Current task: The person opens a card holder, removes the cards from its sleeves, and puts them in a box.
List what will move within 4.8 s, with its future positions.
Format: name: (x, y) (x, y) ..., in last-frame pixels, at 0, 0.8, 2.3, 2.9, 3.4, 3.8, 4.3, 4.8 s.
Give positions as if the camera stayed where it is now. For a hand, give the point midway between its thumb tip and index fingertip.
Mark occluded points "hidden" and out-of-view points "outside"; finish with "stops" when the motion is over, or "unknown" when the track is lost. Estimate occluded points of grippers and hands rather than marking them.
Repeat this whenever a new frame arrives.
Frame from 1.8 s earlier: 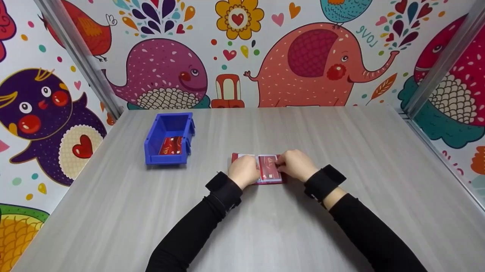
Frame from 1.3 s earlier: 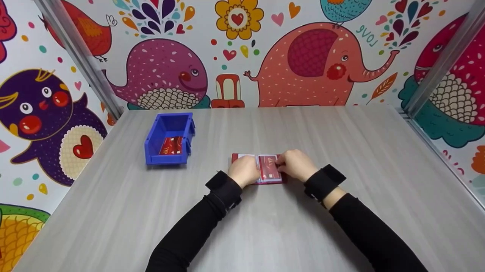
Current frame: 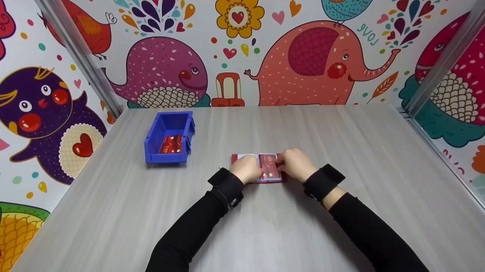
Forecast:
red VIP card: (268, 167) (267, 166) (254, 165) (245, 160) (224, 142) (199, 128) (176, 125) (166, 128)
left hand: (258, 174) (258, 174) (241, 171) (230, 167) (213, 152) (187, 139) (165, 135) (156, 138)

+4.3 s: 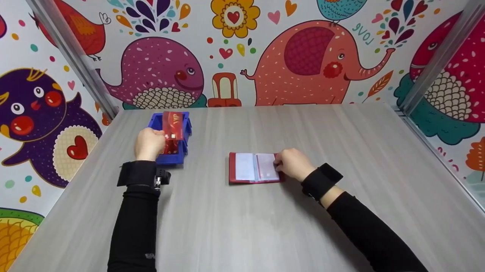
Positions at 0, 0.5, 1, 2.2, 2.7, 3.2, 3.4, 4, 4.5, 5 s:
red VIP card: (173, 126) (162, 129) (168, 145) stops
left hand: (161, 136) (152, 140) (154, 142) (188, 141) (226, 158) (240, 169) (240, 173) (237, 177) stops

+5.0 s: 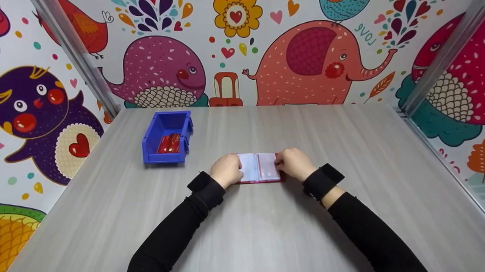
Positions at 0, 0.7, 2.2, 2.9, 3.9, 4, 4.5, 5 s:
left hand: (239, 176) (240, 175) (240, 175) (244, 171) (257, 178) (257, 178) (249, 178) (240, 176)
right hand: (276, 170) (276, 171) (262, 170) (261, 169) (262, 171) stops

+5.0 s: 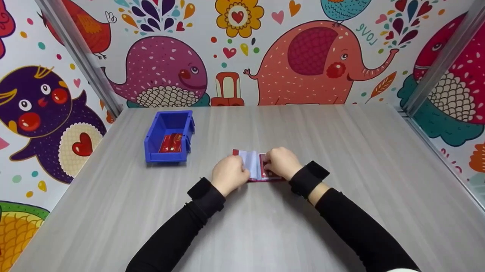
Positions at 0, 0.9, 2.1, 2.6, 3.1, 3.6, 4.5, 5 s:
right hand: (266, 171) (266, 170) (267, 170) (267, 170) (272, 161) (277, 163) stops

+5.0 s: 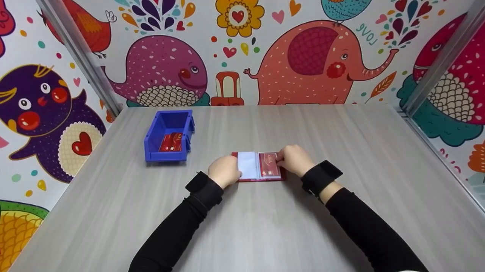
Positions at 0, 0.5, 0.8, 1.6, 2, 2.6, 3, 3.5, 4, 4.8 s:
red VIP card: (268, 165) (268, 165) (268, 165) (268, 165) (268, 164) (268, 165) (268, 164) (266, 164) (264, 164) (254, 163)
left hand: (237, 174) (251, 169) (255, 171) (256, 172) (259, 173) (258, 174) (258, 174) (255, 172) (256, 173) (242, 171)

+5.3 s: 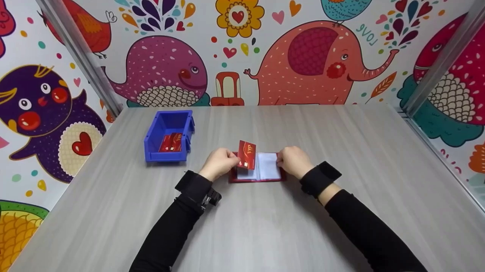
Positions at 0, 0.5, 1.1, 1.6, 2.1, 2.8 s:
red VIP card: (246, 155) (224, 140) (182, 127) (168, 130) (175, 139) (175, 139)
left hand: (236, 166) (214, 151) (174, 139) (159, 141) (162, 146) (180, 148)

